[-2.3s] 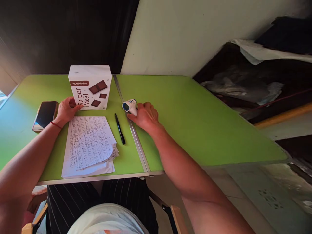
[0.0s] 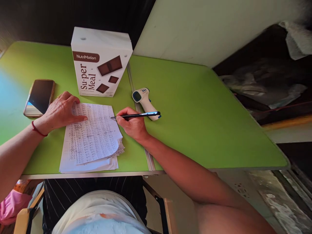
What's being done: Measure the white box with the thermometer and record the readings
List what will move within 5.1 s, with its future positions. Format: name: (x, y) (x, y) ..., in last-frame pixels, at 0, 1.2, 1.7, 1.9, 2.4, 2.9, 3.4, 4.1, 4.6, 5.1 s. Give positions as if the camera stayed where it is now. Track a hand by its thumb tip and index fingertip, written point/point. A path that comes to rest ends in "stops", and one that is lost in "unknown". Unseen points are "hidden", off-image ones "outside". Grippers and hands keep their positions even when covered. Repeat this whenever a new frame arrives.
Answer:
white and blue infrared thermometer: (146, 103) (146, 103) (146, 103) (146, 103) (146, 103) (146, 103) (146, 103) (146, 103) (140, 98) (127, 107)
black pen: (136, 116) (136, 114) (138, 113) (140, 112) (140, 113) (138, 113) (142, 113) (125, 137) stops
left hand: (86, 119)/(79, 105) (84, 117)/(77, 104) (84, 118)/(77, 104) (84, 117)/(77, 104) (84, 117)/(77, 104) (85, 118)/(78, 104) (85, 117)/(78, 104) (80, 95)/(73, 81) (85, 92)/(80, 79) (87, 91)/(88, 88)
right hand: (116, 117)/(117, 119) (115, 116)/(117, 118) (116, 115)/(118, 117) (118, 115)/(119, 117) (118, 115)/(119, 117) (116, 115)/(118, 117) (120, 110)/(119, 112) (123, 108)/(113, 105) (130, 103)/(136, 104) (117, 111)/(115, 112)

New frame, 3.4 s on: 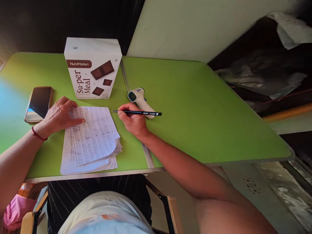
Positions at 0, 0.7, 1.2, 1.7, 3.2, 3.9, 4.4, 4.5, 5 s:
white Super Meal box: (93, 71) (93, 71) (92, 71) (95, 75) (98, 76) (99, 73) (100, 74) (101, 74) (86, 70)
white and blue infrared thermometer: (141, 103) (141, 103) (136, 98) (121, 108) (118, 110) (135, 104) (147, 104) (147, 104) (133, 94)
black pen: (137, 112) (122, 137) stops
left hand: (84, 120)/(77, 108) (78, 99)/(71, 86) (83, 96)/(78, 84) (84, 95)/(85, 92) (85, 97)/(86, 92) (85, 97)/(86, 90) (85, 98)/(84, 85) (83, 98)/(79, 81) (77, 94)/(69, 80)
right hand: (117, 111)/(117, 113) (121, 109)/(111, 107) (128, 104)/(133, 104) (113, 113)/(112, 113) (109, 111)/(107, 117) (114, 111)/(111, 112) (116, 112)/(112, 112) (117, 110)/(114, 110) (119, 102)/(124, 101)

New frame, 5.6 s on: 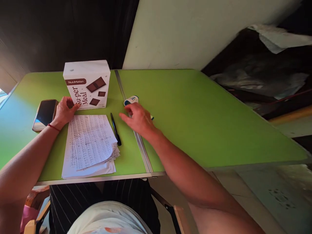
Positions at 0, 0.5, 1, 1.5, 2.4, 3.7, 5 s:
black pen: (116, 129) (128, 129) (134, 121) (134, 121) (132, 123) (133, 123) (133, 121)
left hand: (80, 105)/(73, 103) (84, 118)/(78, 115) (90, 132)/(83, 115) stops
right hand: (119, 114)/(123, 110) (124, 120)/(119, 116) (121, 116)/(122, 114) (115, 125)/(117, 125) (114, 127)/(115, 128) (115, 126)/(116, 128) (116, 125)/(117, 126)

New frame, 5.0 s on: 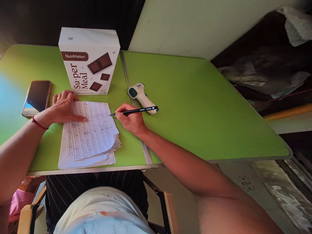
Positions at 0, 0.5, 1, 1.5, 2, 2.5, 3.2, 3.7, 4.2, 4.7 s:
white Super Meal box: (89, 64) (89, 64) (89, 64) (89, 64) (89, 64) (91, 67) (87, 65) (84, 68) (90, 70) (94, 71)
white and blue infrared thermometer: (142, 98) (142, 98) (142, 98) (142, 98) (142, 98) (142, 98) (142, 98) (131, 92) (110, 108) (109, 111)
black pen: (135, 110) (135, 110) (135, 111) (123, 115) (115, 119) stops
left hand: (86, 120)/(79, 100) (86, 120)/(78, 100) (86, 120)/(78, 100) (80, 105)/(70, 93) (80, 97)/(73, 74) (81, 99)/(78, 76) (78, 95)/(66, 73) (79, 96)/(74, 75) (84, 97)/(81, 81) (87, 100)/(85, 84)
right hand: (115, 114)/(117, 116) (115, 114)/(117, 116) (115, 115)/(117, 117) (118, 109)/(111, 106) (114, 111)/(105, 110) (108, 105)/(108, 85) (113, 101)/(115, 80) (123, 96)/(126, 96) (105, 108)/(107, 114) (103, 111)/(106, 116)

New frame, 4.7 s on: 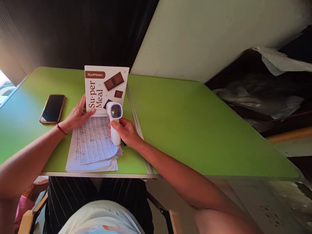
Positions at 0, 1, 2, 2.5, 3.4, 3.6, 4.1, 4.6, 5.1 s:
white Super Meal box: (106, 90) (105, 89) (105, 89) (99, 86) (95, 89) (95, 89) (98, 87) stops
white and blue infrared thermometer: (115, 121) (117, 119) (126, 116) (140, 109) (140, 110) (140, 110) (139, 115) stops
black pen: (124, 143) (124, 143) (124, 143) (124, 143) (124, 143) (124, 143) (128, 125) (138, 123) (137, 126)
left hand: (95, 111)/(95, 98) (94, 110)/(95, 97) (94, 113)/(93, 98) (91, 108)/(87, 95) (87, 110)/(84, 95) (87, 110)/(83, 95) (90, 115)/(82, 99) (92, 125)/(87, 100) (94, 127)/(86, 100)
right hand: (110, 121)/(111, 126) (109, 119)/(111, 125) (116, 115)/(116, 120) (124, 110)/(126, 116) (135, 115)/(140, 114) (134, 113)/(140, 109) (126, 121)/(121, 115) (131, 112)/(123, 116) (119, 125)/(122, 128)

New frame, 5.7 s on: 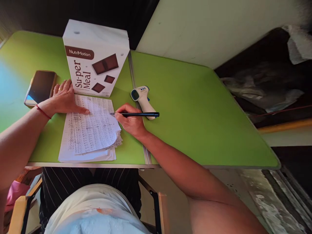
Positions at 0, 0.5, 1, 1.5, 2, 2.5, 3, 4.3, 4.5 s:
white and blue infrared thermometer: (143, 101) (143, 101) (143, 101) (143, 101) (143, 101) (143, 101) (143, 101) (138, 92) (140, 96)
black pen: (136, 114) (137, 114) (136, 114) (139, 112) (136, 113) (138, 112) (138, 112) (116, 115) (116, 115)
left hand: (89, 113)/(80, 80) (89, 113)/(79, 80) (89, 112)/(79, 81) (89, 112)/(80, 81) (89, 112)/(79, 81) (88, 112)/(80, 82) (89, 112)/(80, 81) (86, 87)/(78, 70) (87, 86)/(82, 74)
right hand: (114, 113)/(116, 116) (115, 112)/(118, 116) (115, 113)/(118, 116) (118, 111)/(120, 115) (116, 113)/(118, 116) (116, 112)/(120, 115) (117, 112)/(120, 115) (129, 102)/(127, 93) (131, 104)/(137, 102)

